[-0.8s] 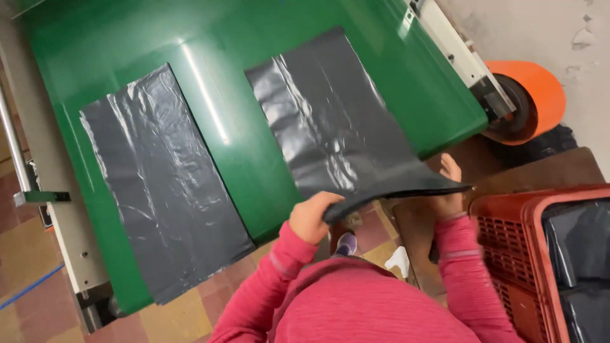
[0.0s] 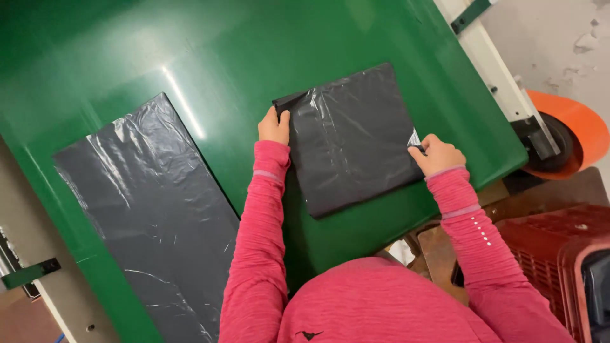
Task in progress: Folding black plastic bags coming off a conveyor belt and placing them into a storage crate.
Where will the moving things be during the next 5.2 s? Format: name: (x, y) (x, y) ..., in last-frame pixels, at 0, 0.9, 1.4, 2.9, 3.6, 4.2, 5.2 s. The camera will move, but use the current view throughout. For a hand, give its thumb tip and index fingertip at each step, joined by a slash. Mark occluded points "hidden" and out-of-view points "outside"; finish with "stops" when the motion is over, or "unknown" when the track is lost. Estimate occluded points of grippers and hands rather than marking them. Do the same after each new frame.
stack of black plastic bags: (351, 138) (355, 158) (377, 173) (356, 246) stops
stack of black plastic bags: (157, 224) (157, 224) (157, 224) (205, 228) (221, 206) (224, 217) (236, 243)
left hand: (286, 110)/(279, 110) (269, 159)/(306, 147) (339, 217)/(336, 212) outside/(200, 337) (131, 235)/(122, 230) (176, 231)/(177, 216) (205, 304)/(207, 302)
right hand: (411, 148)/(427, 143) (417, 154)/(410, 151) (368, 226)/(359, 198) (262, 327)/(246, 327) (225, 190)/(223, 180) (211, 187)/(205, 178) (224, 319)/(211, 315)

